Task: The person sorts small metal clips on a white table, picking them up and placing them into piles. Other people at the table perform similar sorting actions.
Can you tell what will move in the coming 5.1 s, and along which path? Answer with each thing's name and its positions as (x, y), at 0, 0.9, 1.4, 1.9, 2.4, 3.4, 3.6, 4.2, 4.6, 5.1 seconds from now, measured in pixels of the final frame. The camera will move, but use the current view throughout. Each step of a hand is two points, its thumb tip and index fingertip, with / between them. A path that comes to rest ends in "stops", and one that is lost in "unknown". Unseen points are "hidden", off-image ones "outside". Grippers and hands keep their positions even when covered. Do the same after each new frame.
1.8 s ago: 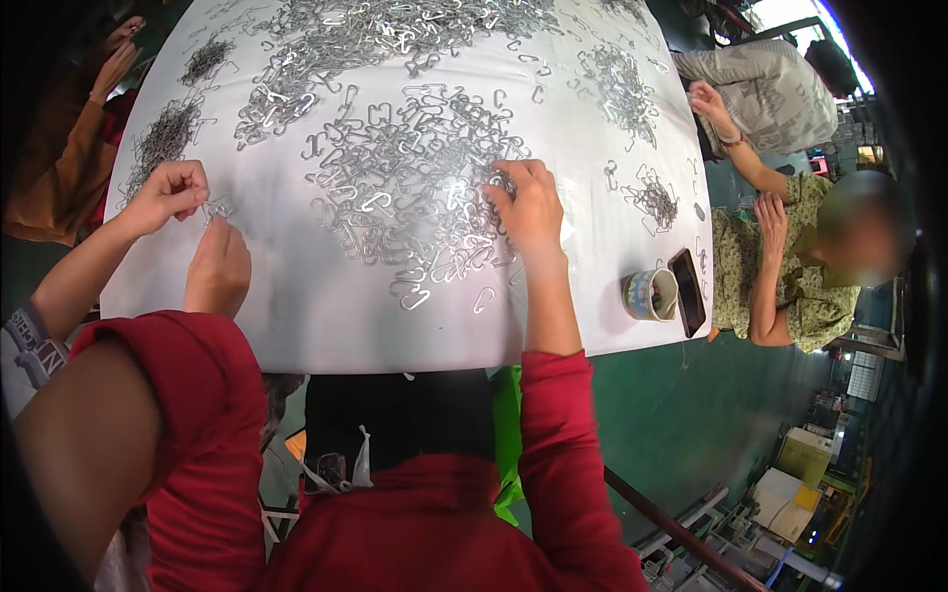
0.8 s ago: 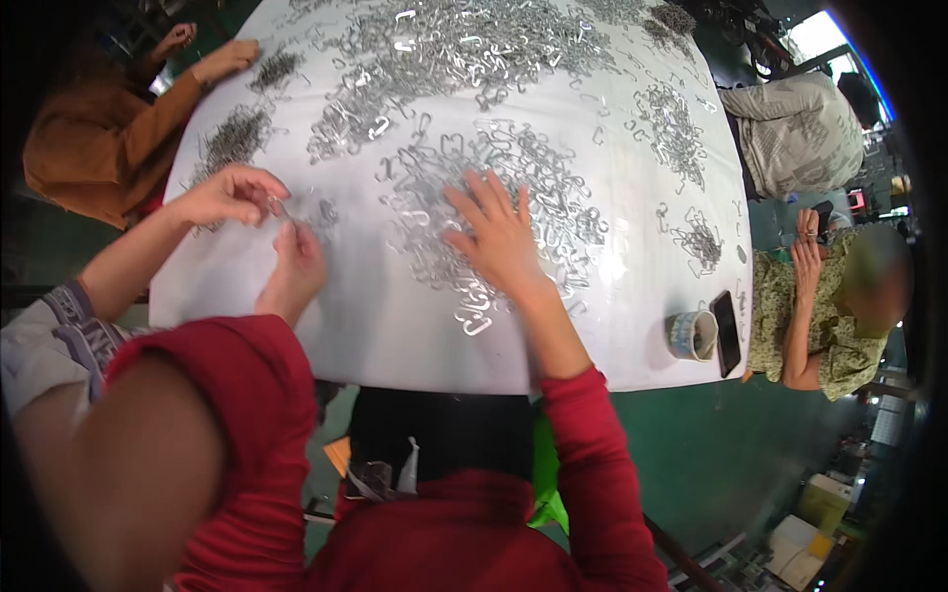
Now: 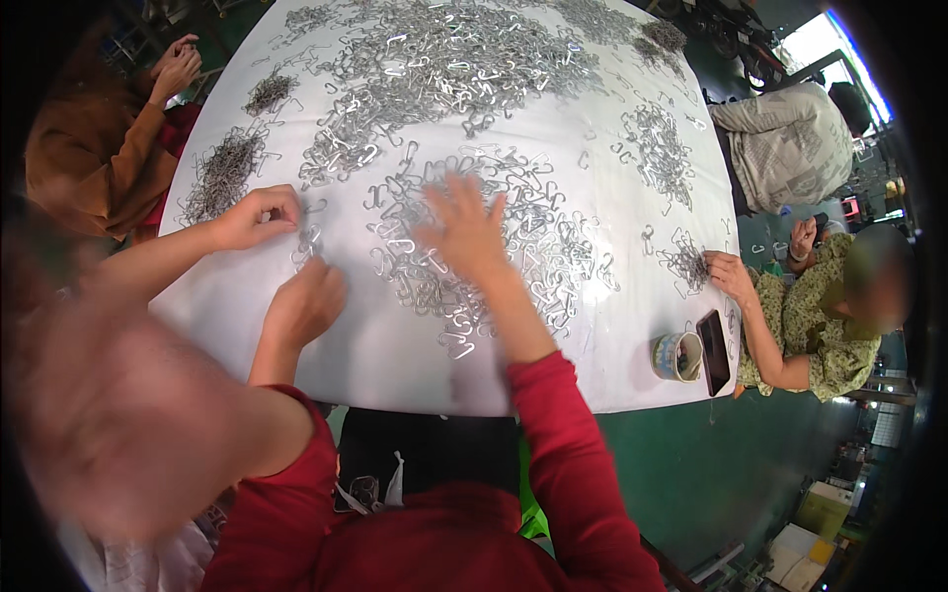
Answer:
small cluster of linked metal clips: hidden hidden hidden hidden hidden (533, 293) (531, 293) (513, 309) (513, 308) (520, 312)
left hand: (216, 180)/(223, 152) (403, 276)/(406, 242) (402, 280)/(407, 248) (399, 278)/(403, 248) (406, 281)/(410, 253) (531, 260)/(543, 269) (521, 270)/(527, 285) (514, 284)/(514, 301) (514, 287)/(506, 302) (528, 288)/(520, 303)
right hand: (418, 231)/(436, 186) (524, 290)/(551, 259) outside (704, 325)/(707, 330) (627, 246)/(630, 247) (553, 302)/(558, 299) (547, 307)/(551, 302) (527, 323)/(528, 314) (529, 324)/(525, 317) (537, 323)/(536, 316)

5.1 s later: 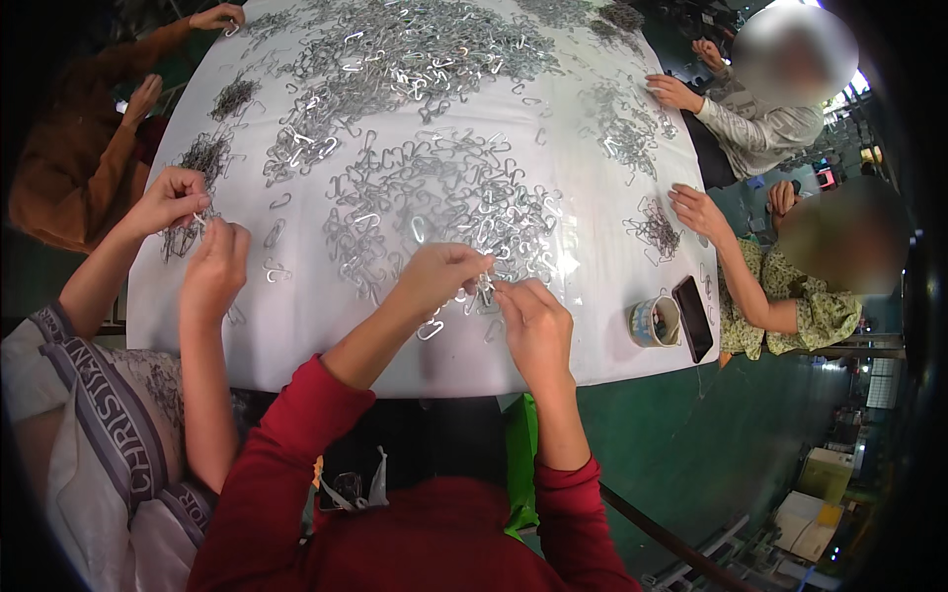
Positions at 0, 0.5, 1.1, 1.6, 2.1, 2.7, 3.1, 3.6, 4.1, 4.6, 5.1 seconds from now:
left hand: (491, 260)/(486, 277) (493, 259)/(489, 273) (493, 263)/(491, 281) (485, 255)/(488, 271) (426, 240)/(434, 231) (440, 272)/(451, 262) (415, 283)/(426, 270) (474, 218)/(471, 212) (462, 219)/(464, 212) (459, 227)/(460, 216) (433, 213)/(437, 201)
right hand: (504, 295)/(503, 288) (510, 291)/(508, 284) (510, 294)/(510, 290) (507, 291)/(506, 287) (607, 252)/(619, 242) (544, 256)/(551, 246) (528, 214)/(533, 211) (508, 243)/(512, 236) (509, 250)/(515, 223) (484, 260)/(493, 231) (489, 256)/(504, 225)

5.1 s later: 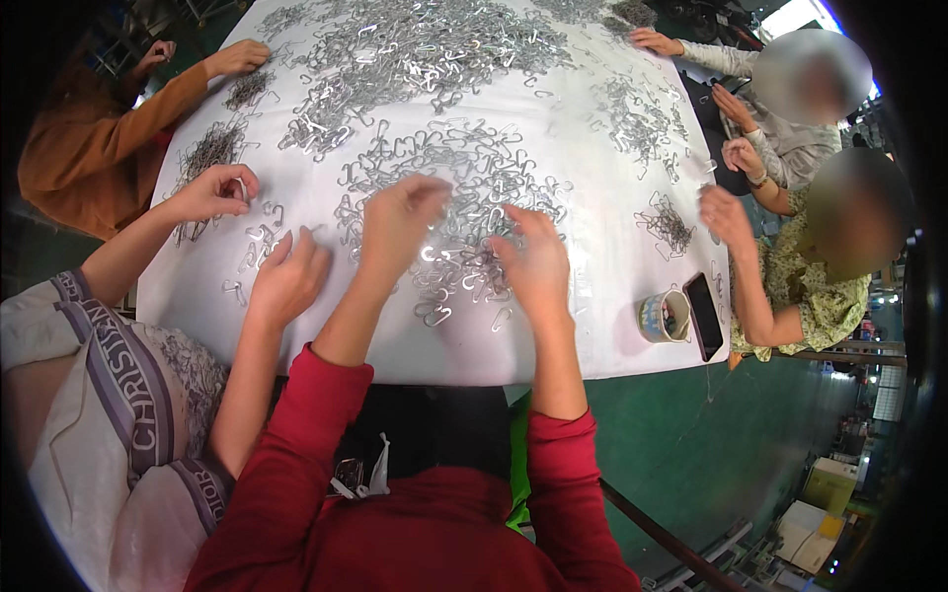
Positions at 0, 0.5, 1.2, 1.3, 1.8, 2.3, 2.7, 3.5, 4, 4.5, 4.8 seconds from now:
tangled bunch of dark wire clips: (213, 152) (213, 152) (213, 152) (213, 152) (213, 152) (213, 152) (213, 152) (200, 193) stops
left hand: (441, 198)/(446, 187) (425, 317)/(440, 304) (408, 305)/(425, 285) (408, 304)/(424, 283) (409, 305)/(423, 284) (427, 292)/(444, 268) (355, 263)/(351, 239) (172, 189)/(173, 184) (168, 171)/(167, 169) (173, 164)/(166, 163) (199, 181)/(188, 173)
right hand: (496, 242)/(511, 212) (485, 320)/(499, 280) (550, 233)/(567, 211) (530, 227)/(548, 202) (560, 208)/(577, 204) (562, 220)/(570, 204) (573, 226)/(578, 207) (552, 256)/(554, 237) stops

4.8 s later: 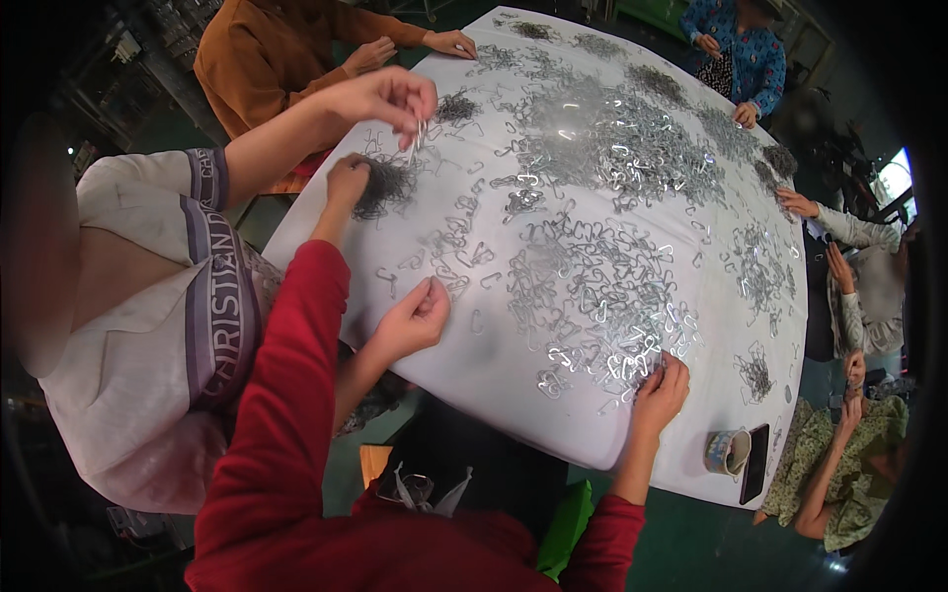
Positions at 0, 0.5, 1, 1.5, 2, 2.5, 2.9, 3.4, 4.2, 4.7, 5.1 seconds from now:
tangled bunch of dark wire clips: (381, 185) (380, 177) (386, 185) (371, 154) (366, 107) (374, 161) (352, 106) (372, 151) (654, 73) (739, 339) (714, 366)
left hand: (374, 165)/(364, 152) (369, 153)/(363, 145) (373, 161)/(362, 154) (356, 116)/(358, 117) (375, 63)/(380, 61) (362, 129)/(362, 130) (369, 54)/(377, 43) (367, 112)/(370, 111) outside (768, 330)/(764, 318) (729, 326)/(736, 310)
right hand: (660, 372)/(667, 354) (657, 374)/(665, 353) (654, 372)/(661, 353) (653, 370)/(657, 356) (653, 369)/(656, 357) (652, 369)/(654, 358) (652, 369)/(655, 358) (652, 370)/(655, 358) (656, 315)/(684, 304) (601, 350)/(626, 323) (624, 415)/(636, 403)

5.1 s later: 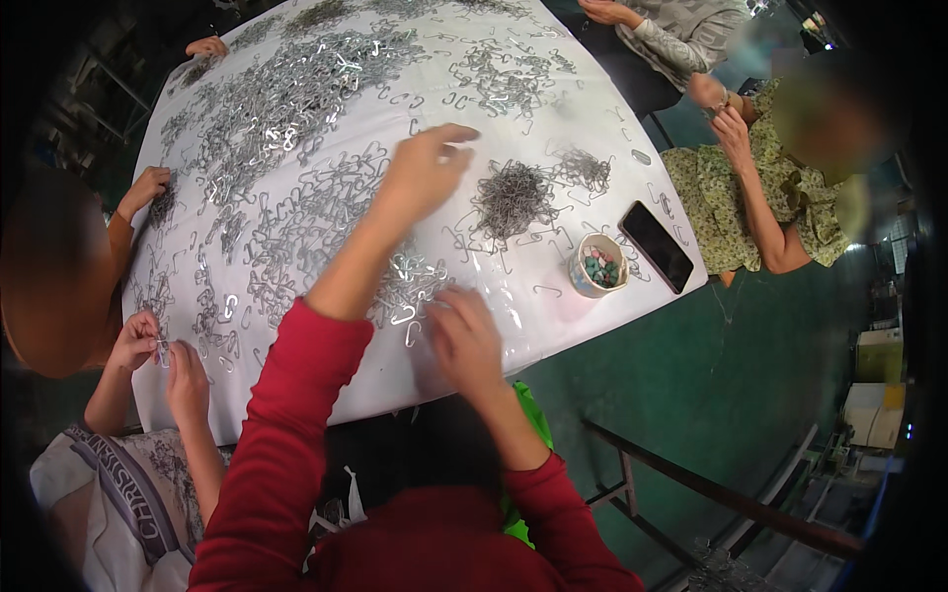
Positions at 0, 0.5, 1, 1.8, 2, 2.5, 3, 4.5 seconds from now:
wire clip with silver hooks: hidden hidden hidden (521, 250) (532, 235) (410, 326) (437, 325) hidden
left hand: (463, 161)/(466, 139) (443, 349)/(457, 328) (406, 338)/(420, 322) (434, 281)/(432, 268) (423, 270)/(420, 264) (401, 338)/(401, 332) (418, 333)/(417, 322) (371, 259)/(384, 242)
right hand: (439, 325)/(433, 308) (505, 314)/(521, 289) (525, 263)/(528, 259) (522, 243)/(520, 243) (525, 221)/(528, 218) (427, 321)/(421, 313) (456, 311)/(451, 311) (538, 280)/(541, 277)

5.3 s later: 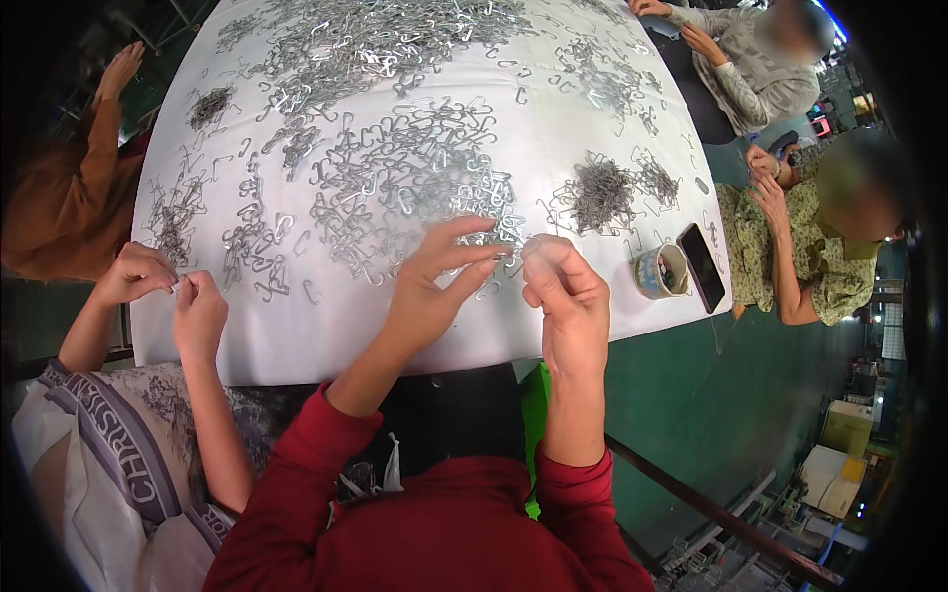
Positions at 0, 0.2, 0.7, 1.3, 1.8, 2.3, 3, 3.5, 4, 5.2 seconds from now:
wire clip with silver hooks: (511, 256) (518, 260) (588, 258) (609, 261) (552, 246) (494, 198) (442, 190) (466, 226) (526, 320) (596, 420)
left hand: (489, 269)/(501, 249) (498, 278)/(511, 258) (484, 289)/(486, 276) (473, 249)/(474, 237) (488, 198)/(491, 191) (488, 205)/(493, 188) (433, 210)/(434, 194) (453, 246)/(454, 230) (508, 330)/(514, 317) (502, 289)/(518, 247)
right hand: (530, 258)/(524, 255) (529, 260)/(527, 258) (574, 269)/(578, 265) (595, 272)/(601, 266) (544, 259)/(550, 251) (504, 237)/(510, 226) (546, 234)/(551, 232) (537, 237)/(542, 229) (562, 274)/(563, 267) (618, 441)/(624, 435)

